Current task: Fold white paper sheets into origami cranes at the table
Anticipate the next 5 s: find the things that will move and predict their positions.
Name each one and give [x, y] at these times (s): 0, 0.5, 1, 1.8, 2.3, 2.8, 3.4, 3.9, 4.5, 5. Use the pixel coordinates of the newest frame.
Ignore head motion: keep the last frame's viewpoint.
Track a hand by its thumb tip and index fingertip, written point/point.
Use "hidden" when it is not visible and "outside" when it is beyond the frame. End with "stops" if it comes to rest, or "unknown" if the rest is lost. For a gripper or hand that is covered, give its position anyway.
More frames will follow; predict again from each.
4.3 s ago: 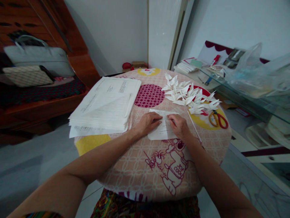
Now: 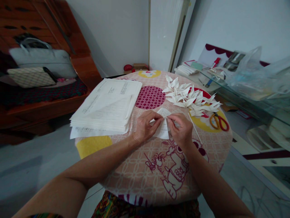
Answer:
white printed origami paper: [164, 124] [167, 121] [168, 119] [165, 127] [164, 128] [164, 129] [161, 124] [159, 128] [157, 131] [158, 131]
left hand: [162, 119]/[161, 121] [163, 123]/[164, 122] [164, 124]/[166, 124] [164, 119]/[163, 120] [165, 119]/[165, 115] [164, 119]/[164, 119] [156, 110]/[153, 112] [156, 118]/[155, 117] [153, 126]/[158, 125] [150, 128]/[161, 130]
right hand: [170, 119]/[166, 120] [171, 123]/[165, 123] [171, 124]/[166, 123] [168, 121]/[165, 119] [170, 120]/[164, 120] [169, 121]/[166, 121] [169, 121]/[171, 117] [167, 122]/[169, 125] [166, 127]/[167, 130] [166, 127]/[167, 130]

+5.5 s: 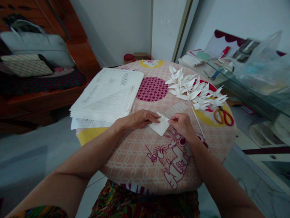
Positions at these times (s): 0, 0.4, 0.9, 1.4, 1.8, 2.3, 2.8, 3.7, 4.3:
left hand: [150, 122]/[161, 124] [147, 120]/[157, 116] [152, 120]/[157, 114] [156, 131]/[164, 128] [156, 130]/[162, 132] [155, 130]/[161, 129] [153, 128]/[160, 128] [152, 128]/[160, 128] [150, 125]/[158, 128]
right hand: [169, 121]/[170, 123] [167, 121]/[169, 122] [167, 121]/[169, 123] [167, 120]/[169, 122] [168, 120]/[169, 122] [168, 120]/[168, 122] [168, 121]/[168, 123] [172, 116]/[170, 115] [163, 118]/[159, 115]

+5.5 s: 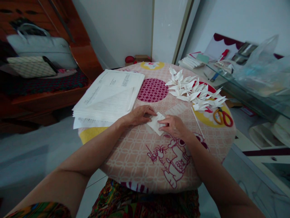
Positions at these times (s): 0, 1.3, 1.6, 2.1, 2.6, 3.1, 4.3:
white printed origami paper: [157, 124] [159, 121] [161, 117] [158, 122] stops
left hand: [151, 120]/[157, 116] [150, 124]/[159, 115] [155, 114]/[155, 117] [155, 118]/[159, 114] [153, 126]/[159, 121] [150, 123]/[159, 124] [151, 127]/[158, 123]
right hand: [159, 129]/[158, 125] [163, 131]/[158, 129] [170, 120]/[166, 114] [168, 129]/[163, 124] [170, 131]/[163, 130] [172, 127]/[167, 126] [165, 121]/[162, 113]

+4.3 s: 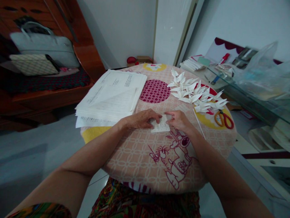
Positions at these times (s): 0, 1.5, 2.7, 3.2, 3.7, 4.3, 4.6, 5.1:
left hand: [153, 128]/[160, 124] [154, 130]/[153, 132] [155, 129]/[162, 125] [155, 129]/[162, 124] [154, 125]/[160, 114] [156, 117]/[159, 112] [156, 112]/[159, 109] [154, 118]/[157, 115]
right hand: [167, 122]/[163, 114] [165, 124]/[164, 115] [160, 116]/[159, 117] [166, 116]/[167, 115] [169, 123]/[170, 123] [165, 117]/[167, 119] [166, 118]/[166, 118] [168, 119]/[169, 119]

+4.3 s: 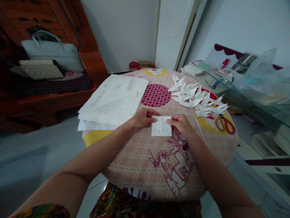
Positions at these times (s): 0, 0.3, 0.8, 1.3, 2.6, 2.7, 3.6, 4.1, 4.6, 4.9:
left hand: [157, 121]/[160, 116] [156, 116]/[160, 113] [155, 122]/[158, 119] [160, 134]/[162, 134] [158, 127]/[157, 129] stops
right hand: [166, 121]/[167, 123] [167, 123]/[167, 122] [169, 123]/[170, 123] [169, 125]/[171, 124] [171, 133]/[170, 135] [171, 133]/[171, 135] [173, 133]/[173, 136] [175, 133]/[177, 137] [175, 135]/[175, 137] [175, 134]/[174, 137]

